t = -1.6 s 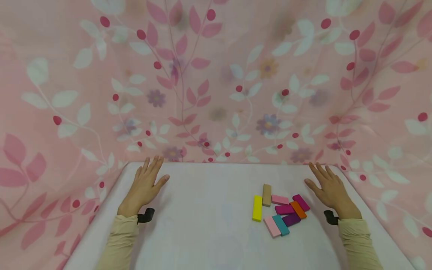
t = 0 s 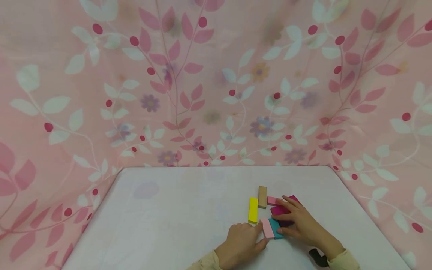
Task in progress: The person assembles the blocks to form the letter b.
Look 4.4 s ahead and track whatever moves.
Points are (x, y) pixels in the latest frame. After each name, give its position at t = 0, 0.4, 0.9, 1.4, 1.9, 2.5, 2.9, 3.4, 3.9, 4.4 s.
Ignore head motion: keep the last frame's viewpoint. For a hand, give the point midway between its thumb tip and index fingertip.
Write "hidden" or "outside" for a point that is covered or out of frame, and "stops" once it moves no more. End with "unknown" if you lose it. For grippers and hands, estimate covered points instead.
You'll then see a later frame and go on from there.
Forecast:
pale pink block: (267, 229) (268, 229) (267, 229) (266, 227) (264, 230) (257, 241) (247, 247) (240, 248) (234, 247) (229, 246)
teal block: (276, 228) (276, 229) (275, 229) (275, 229) (275, 229) (271, 227) (262, 228) (248, 228) (237, 225) (229, 224)
left hand: (265, 236) (269, 232) (268, 229) (267, 227) (267, 230) (259, 243) (248, 249) (241, 249) (235, 248) (229, 247)
right hand: (273, 225) (273, 229) (272, 230) (274, 230) (274, 229) (271, 229) (261, 231) (248, 230) (237, 225) (228, 225)

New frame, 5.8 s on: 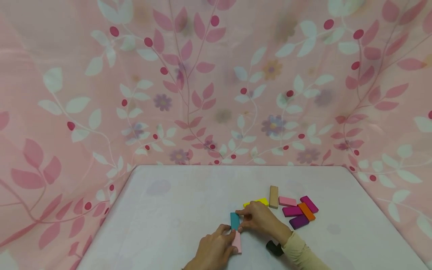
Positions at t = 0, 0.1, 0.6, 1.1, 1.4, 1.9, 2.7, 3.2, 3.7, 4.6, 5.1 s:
right hand: (235, 222) (235, 222) (236, 222) (236, 223) (236, 223) (235, 223) (236, 223) (235, 223) (247, 210) (256, 205) (251, 195)

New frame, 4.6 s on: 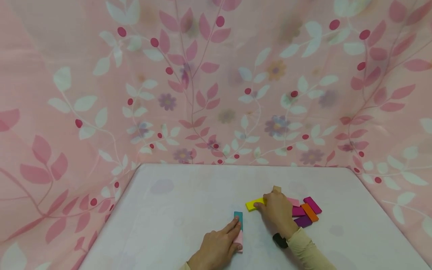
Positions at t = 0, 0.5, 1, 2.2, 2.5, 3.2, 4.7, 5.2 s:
yellow block: (256, 203) (252, 198) (248, 194) (238, 200) stops
tan wooden block: (277, 190) (277, 190) (277, 190) (277, 190) (277, 190) (277, 190) (273, 193) (263, 185)
right hand: (258, 204) (254, 195) (249, 189) (235, 197) (236, 196) (236, 196) (275, 191) (265, 184)

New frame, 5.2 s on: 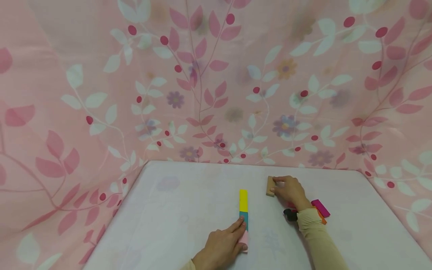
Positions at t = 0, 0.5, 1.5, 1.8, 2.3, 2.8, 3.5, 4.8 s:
tan wooden block: (271, 186) (259, 181) (244, 180) stops
right hand: (272, 185) (260, 180) (245, 180) (244, 180) (244, 180) (244, 181) (244, 183) (300, 206)

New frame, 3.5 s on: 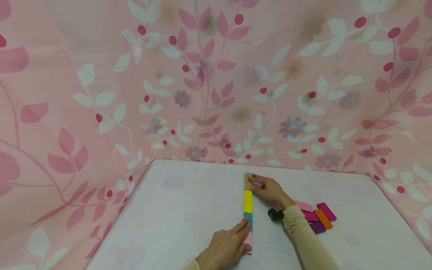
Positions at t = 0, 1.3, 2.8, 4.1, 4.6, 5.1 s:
rose pink block: (304, 206) (303, 206) (274, 204) (261, 204) stops
right hand: (249, 184) (305, 208) (277, 204) (264, 203) (263, 204) (271, 196)

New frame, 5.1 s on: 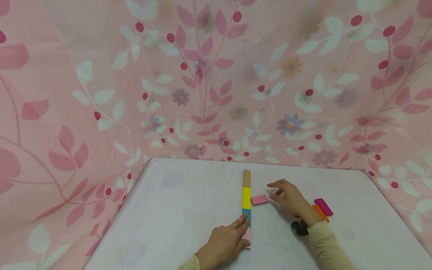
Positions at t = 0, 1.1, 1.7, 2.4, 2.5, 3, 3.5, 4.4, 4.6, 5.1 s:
magenta block: (306, 213) (306, 213) (300, 205) (295, 203) (293, 202) (284, 202) (279, 203) stops
right hand: (269, 192) (309, 204) (305, 206) (300, 207) (297, 207) (287, 207) (282, 207) (281, 207) (288, 208) (308, 220)

